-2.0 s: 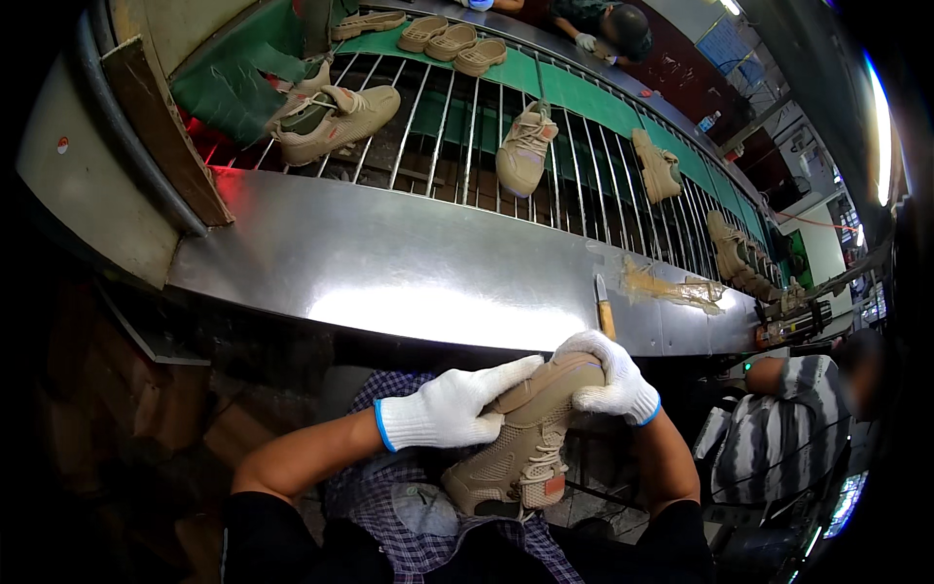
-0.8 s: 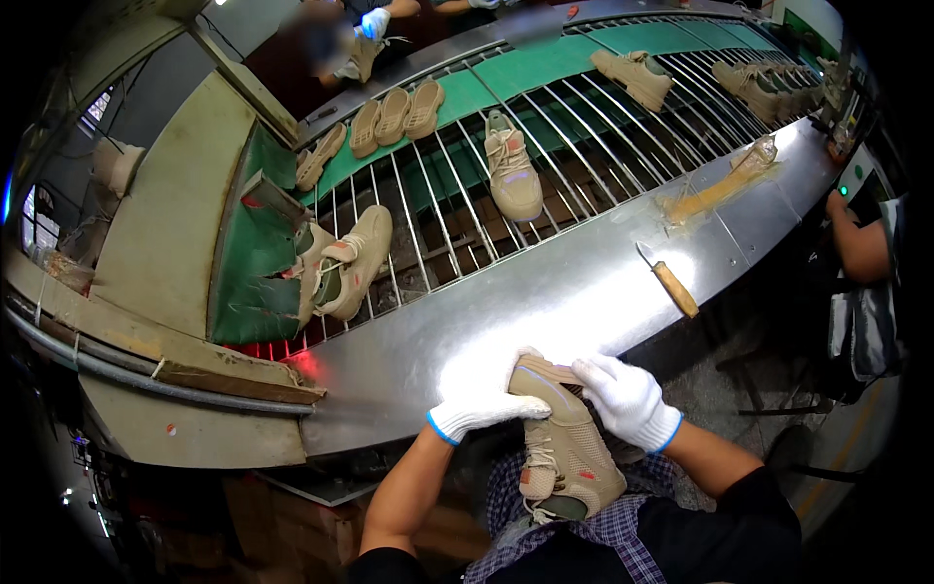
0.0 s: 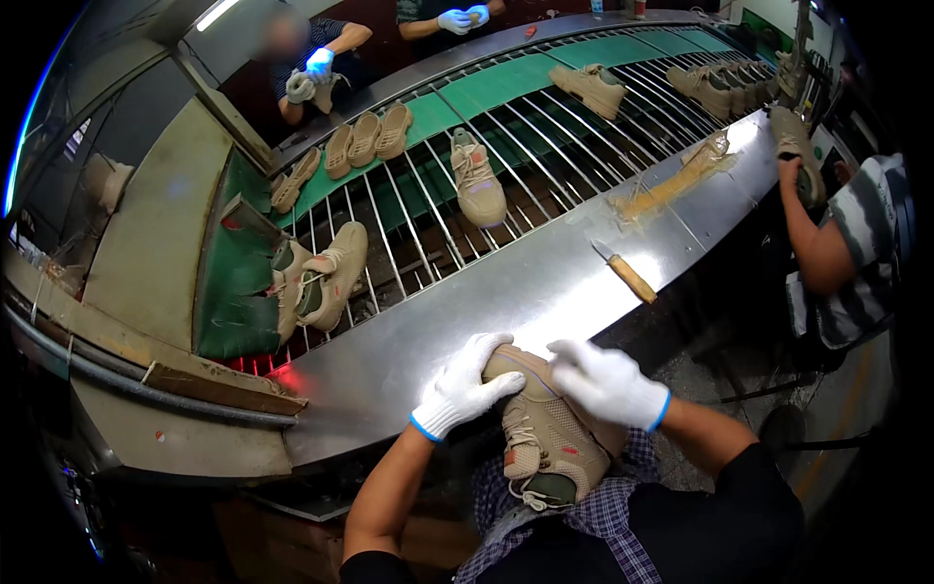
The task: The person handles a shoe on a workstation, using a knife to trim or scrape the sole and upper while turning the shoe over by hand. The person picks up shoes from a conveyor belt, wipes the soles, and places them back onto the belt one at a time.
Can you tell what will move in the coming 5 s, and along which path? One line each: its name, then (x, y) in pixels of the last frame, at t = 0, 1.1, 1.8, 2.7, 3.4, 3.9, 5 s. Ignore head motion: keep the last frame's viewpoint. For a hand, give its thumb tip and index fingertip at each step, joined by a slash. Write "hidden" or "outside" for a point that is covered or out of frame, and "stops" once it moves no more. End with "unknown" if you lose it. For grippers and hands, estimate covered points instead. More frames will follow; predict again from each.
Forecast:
beige sneaker with sole: (552, 428) (544, 442) (535, 428) (495, 391) (540, 434) (531, 434) (527, 422)
left hand: (516, 377)/(505, 344) (526, 352)/(515, 366) (481, 343)/(493, 344) (383, 385)/(430, 360) (515, 360)/(531, 376) (555, 480)/(519, 448) (524, 464)/(475, 402)
right hand: (557, 375)/(555, 345) (552, 402)/(536, 360) (542, 441)/(535, 373) (610, 428)/(540, 325) (543, 466)/(530, 399) (557, 476)/(548, 436) (547, 472)/(538, 390)

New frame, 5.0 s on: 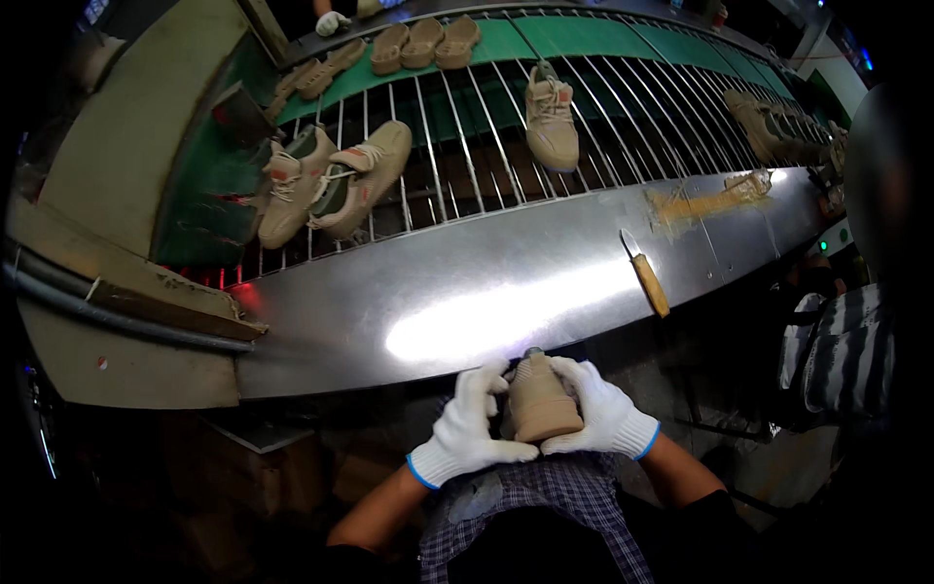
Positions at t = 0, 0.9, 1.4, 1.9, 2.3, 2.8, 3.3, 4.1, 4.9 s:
beige sneaker with sole: (539, 399) (509, 285) (521, 281) (518, 274) (509, 281) (495, 287) (496, 278) (470, 304) (465, 286)
wooden-handled knife: (645, 274) (653, 258) (545, 323) (507, 335) (516, 290) (624, 256) (599, 251) (518, 291) (530, 276)
left hand: (529, 445)/(490, 365) (488, 349)/(437, 327) (496, 344)/(460, 257) (510, 318)/(467, 264) (496, 332)/(460, 271) (475, 334)/(447, 253) (538, 279)/(523, 207) (455, 300)/(458, 269) (515, 294)/(477, 217)
right hand: (544, 454)/(552, 364) (645, 265)/(649, 241) (556, 332)/(563, 305) (511, 350)/(529, 326) (520, 309)/(546, 282) (608, 261)/(626, 250) (588, 263)/(605, 247) (515, 317)/(539, 301) (520, 288)/(537, 283)

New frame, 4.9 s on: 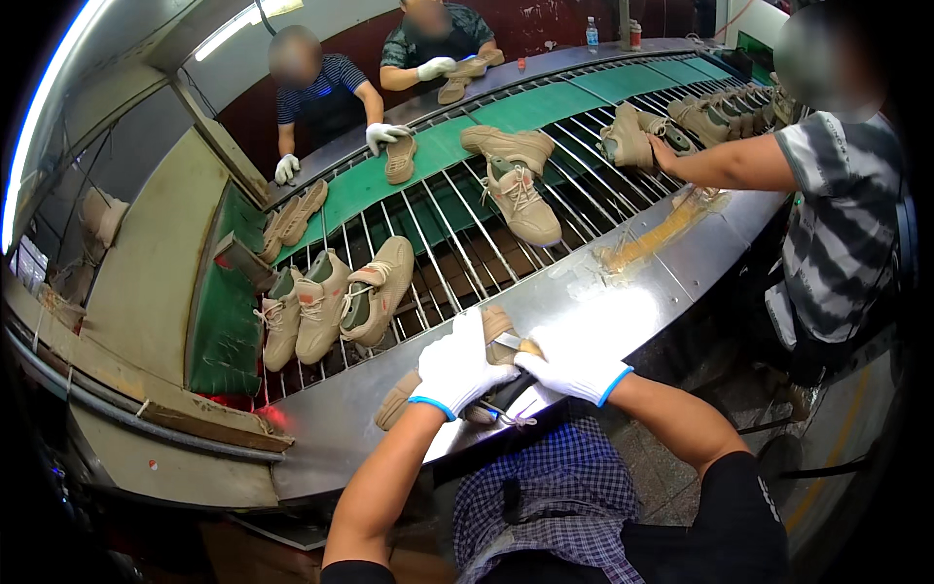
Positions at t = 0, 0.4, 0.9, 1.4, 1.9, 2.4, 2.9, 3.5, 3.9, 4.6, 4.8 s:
beige sneaker with sole: (470, 368) (445, 367) (449, 395) (442, 403) (449, 404) (441, 408) (466, 340) (499, 417) (482, 456) (481, 449) (492, 449)
wooden-handled knife: (525, 346) (506, 347) (616, 297) (565, 323) stops
left hand: (514, 365)/(467, 308) (496, 356)/(458, 315) (495, 408)/(458, 347) (505, 420)/(488, 352) (508, 424)/(502, 364) (498, 453)/(485, 427) (458, 408)/(394, 361) (527, 472)/(517, 438) (499, 507)/(512, 492) (477, 514)/(492, 499) (454, 534)/(455, 487)
right hand: (517, 358)/(535, 351) (502, 363)/(524, 352) (608, 310)/(624, 310) (506, 372)/(495, 344) (507, 391)/(501, 357) (490, 372)/(489, 366) (485, 355)/(484, 302) (538, 412)/(552, 383) (513, 465)/(544, 443) (475, 429)/(472, 400) (484, 450)/(479, 425)

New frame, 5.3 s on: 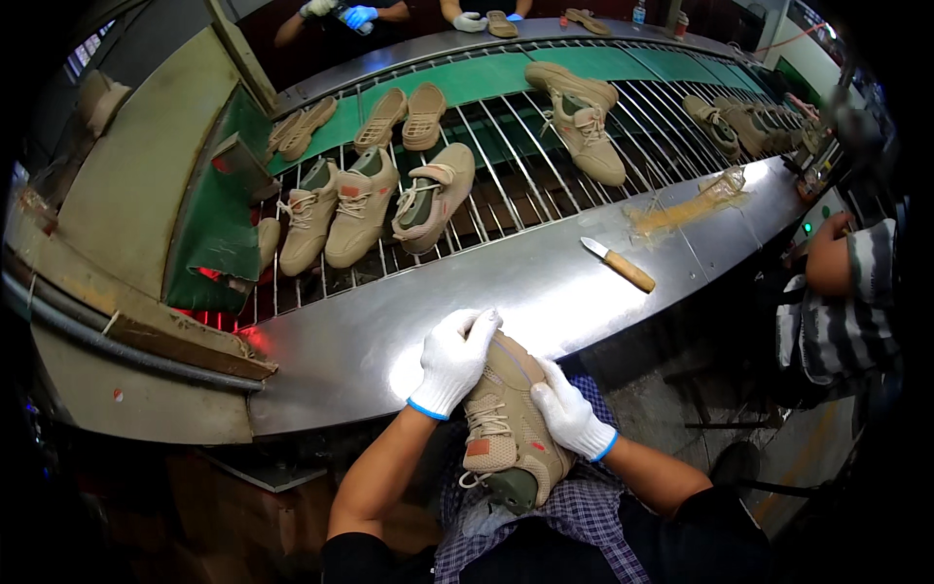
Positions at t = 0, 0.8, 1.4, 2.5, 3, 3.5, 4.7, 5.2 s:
beige sneaker with sole: (514, 420) (502, 416) (542, 172) (594, 147) stops
tan rubber sole: (423, 115) (423, 115) (423, 115) (423, 115) (432, 96) (431, 83) (400, 347) (400, 317)
tan rubber sole: (381, 120) (381, 120) (381, 120) (381, 120) (409, 90) (399, 71) (331, 346) (331, 346)
left hand: (488, 315)/(491, 322) (449, 318)/(468, 326) (434, 319)/(432, 308) (405, 164)/(402, 133) (399, 140)/(399, 125) (374, 119)/(379, 103) (422, 371)/(406, 347) (435, 325)/(419, 314)
right hand: (533, 388)/(531, 358) (516, 410)/(503, 386) (574, 185)/(563, 188) (433, 208)/(430, 218) (431, 213)/(430, 221) (430, 210)/(430, 220) (518, 215)/(516, 215) (512, 204)/(511, 208)

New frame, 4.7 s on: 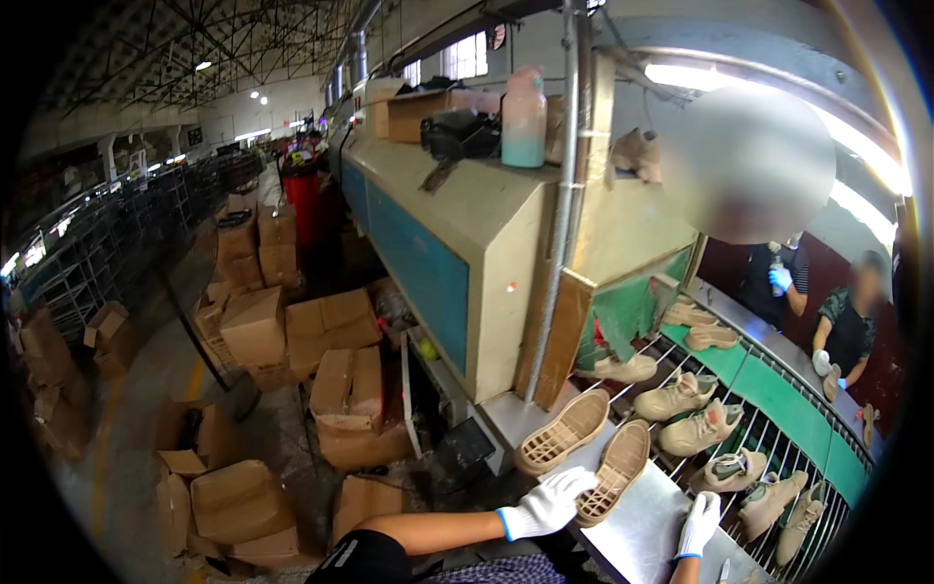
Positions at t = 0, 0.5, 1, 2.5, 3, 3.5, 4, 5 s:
tan rubber sole: (614, 472) (620, 467) (622, 462) (630, 465) (629, 464) (625, 465) (623, 463) (633, 461)
beige laced shoe upper: (674, 397) (674, 397) (674, 397) (674, 397) (674, 397) (674, 397) (674, 397) (707, 437)
left hand: (575, 498)/(595, 479) (610, 491)/(613, 476) (598, 487)/(608, 477) (587, 490)/(594, 487) (587, 491)/(593, 486) (589, 486)/(597, 483) (585, 486)/(591, 482) (603, 492)/(611, 467)
right hand: (703, 497)/(702, 497) (708, 488)/(704, 490) (708, 483)/(701, 486) (684, 480)/(689, 475) (696, 472)/(700, 469) (697, 467)/(717, 464) (671, 455)/(690, 445) (744, 420)/(749, 408)

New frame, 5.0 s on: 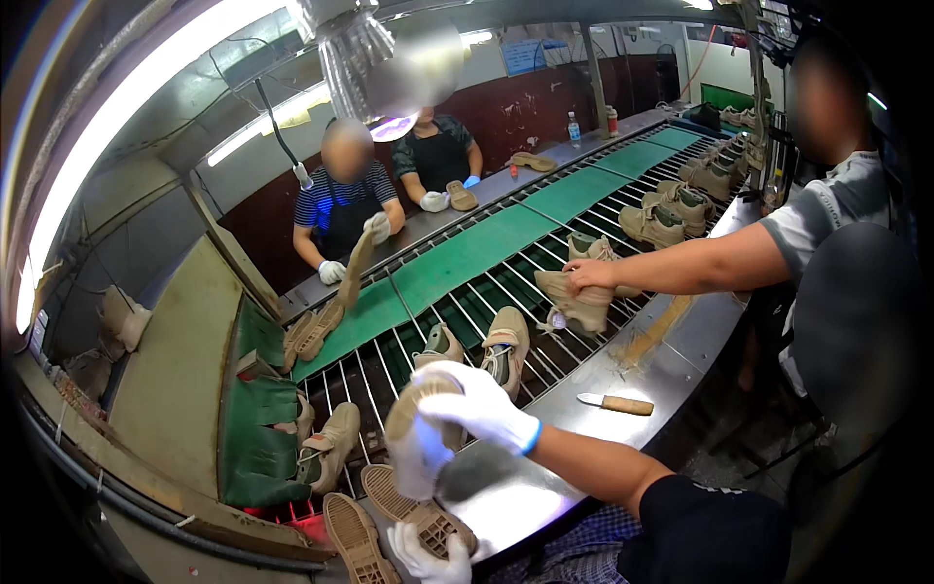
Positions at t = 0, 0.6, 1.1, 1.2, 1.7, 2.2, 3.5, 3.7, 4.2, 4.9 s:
tan rubber sole: (419, 511) (414, 518) (418, 517) (416, 510) (518, 533) (562, 544) (519, 521) (512, 547) (503, 577) (515, 575)
beige laced shoe upper: (425, 431) (519, 512) (597, 508) (597, 519) (601, 513) (618, 550) (564, 543) (551, 571) outside (589, 579)
left hand: (449, 536)/(420, 527) (543, 541)/(458, 505) (401, 473)/(366, 459) (382, 467)/(343, 459) (488, 483)/(490, 465) (586, 555)/(555, 510) (543, 540)/(492, 480) (532, 561)/(480, 505) (548, 566)/(501, 512) (531, 562)/(526, 529)
right hand: (418, 409)/(414, 381) (553, 471)/(525, 446) (615, 489)/(582, 511) (618, 496)/(590, 512) (620, 487)/(578, 509) (630, 520)/(590, 546) (590, 523)/(557, 524) (578, 550)/(567, 544) (545, 562)/(509, 542) (583, 540)/(556, 496)

